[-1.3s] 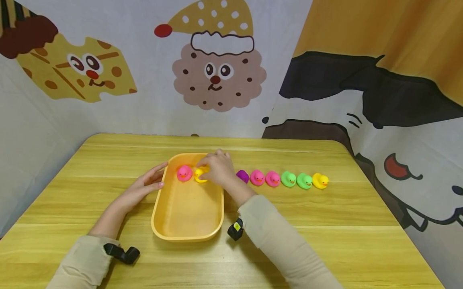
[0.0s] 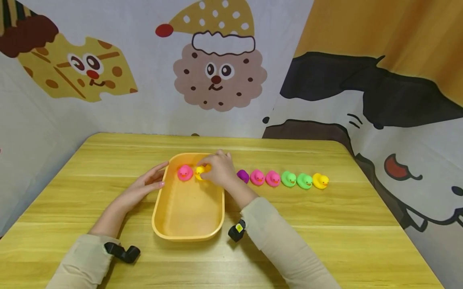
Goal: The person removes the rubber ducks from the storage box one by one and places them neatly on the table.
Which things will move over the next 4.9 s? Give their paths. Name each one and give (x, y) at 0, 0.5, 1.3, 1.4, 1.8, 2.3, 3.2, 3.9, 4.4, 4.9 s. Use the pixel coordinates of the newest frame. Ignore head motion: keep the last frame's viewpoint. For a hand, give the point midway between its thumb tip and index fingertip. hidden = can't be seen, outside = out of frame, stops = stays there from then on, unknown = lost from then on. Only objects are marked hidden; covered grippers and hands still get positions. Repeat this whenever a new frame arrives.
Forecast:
yellow rubber duck: (201, 173) (200, 170) (210, 169) (212, 170) (227, 170) (244, 170) (280, 168) (308, 170) (325, 170) (335, 173)
right hand: (199, 171) (198, 169) (211, 170) (213, 170) (227, 171) (247, 172) (285, 170) (313, 170) (330, 169) (341, 172)

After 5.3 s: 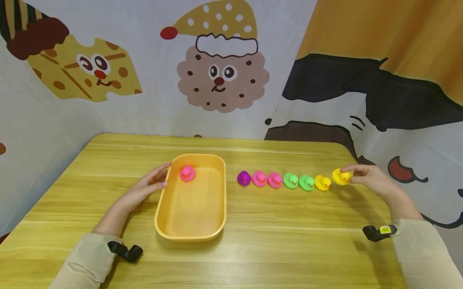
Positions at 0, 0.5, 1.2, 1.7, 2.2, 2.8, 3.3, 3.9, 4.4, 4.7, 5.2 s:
right hand: (347, 176) (346, 178) (343, 182) (342, 182) (348, 170) (334, 155) (314, 152) (275, 158) (236, 169) (217, 172) (199, 173)

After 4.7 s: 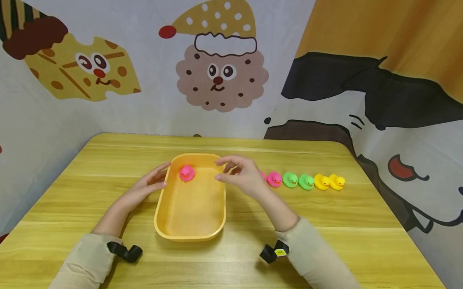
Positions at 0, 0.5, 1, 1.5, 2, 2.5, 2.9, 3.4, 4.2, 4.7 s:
pink rubber duck: (187, 173) (187, 173) (187, 173) (187, 173) (187, 173) (187, 173) (187, 174) (186, 173) (195, 167) (204, 165)
right hand: (216, 171) (198, 172) (191, 170) (187, 171) (185, 172) (185, 175) (186, 176) (184, 175) (194, 168) (206, 167)

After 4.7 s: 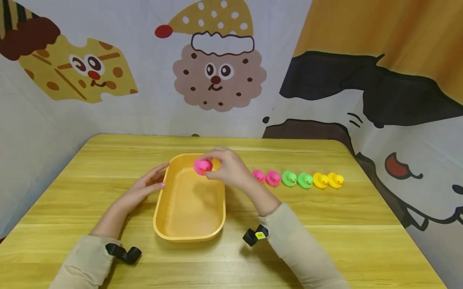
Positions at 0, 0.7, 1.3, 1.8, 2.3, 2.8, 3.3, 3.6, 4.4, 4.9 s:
pink rubber duck: (203, 166) (224, 166) (252, 166) (274, 164) (296, 164) (317, 164) (332, 165) (339, 167) (352, 170) (353, 176)
right hand: (204, 168) (226, 167) (256, 168) (280, 167) (302, 165) (324, 166) (340, 167) (346, 169) (359, 172) (359, 177)

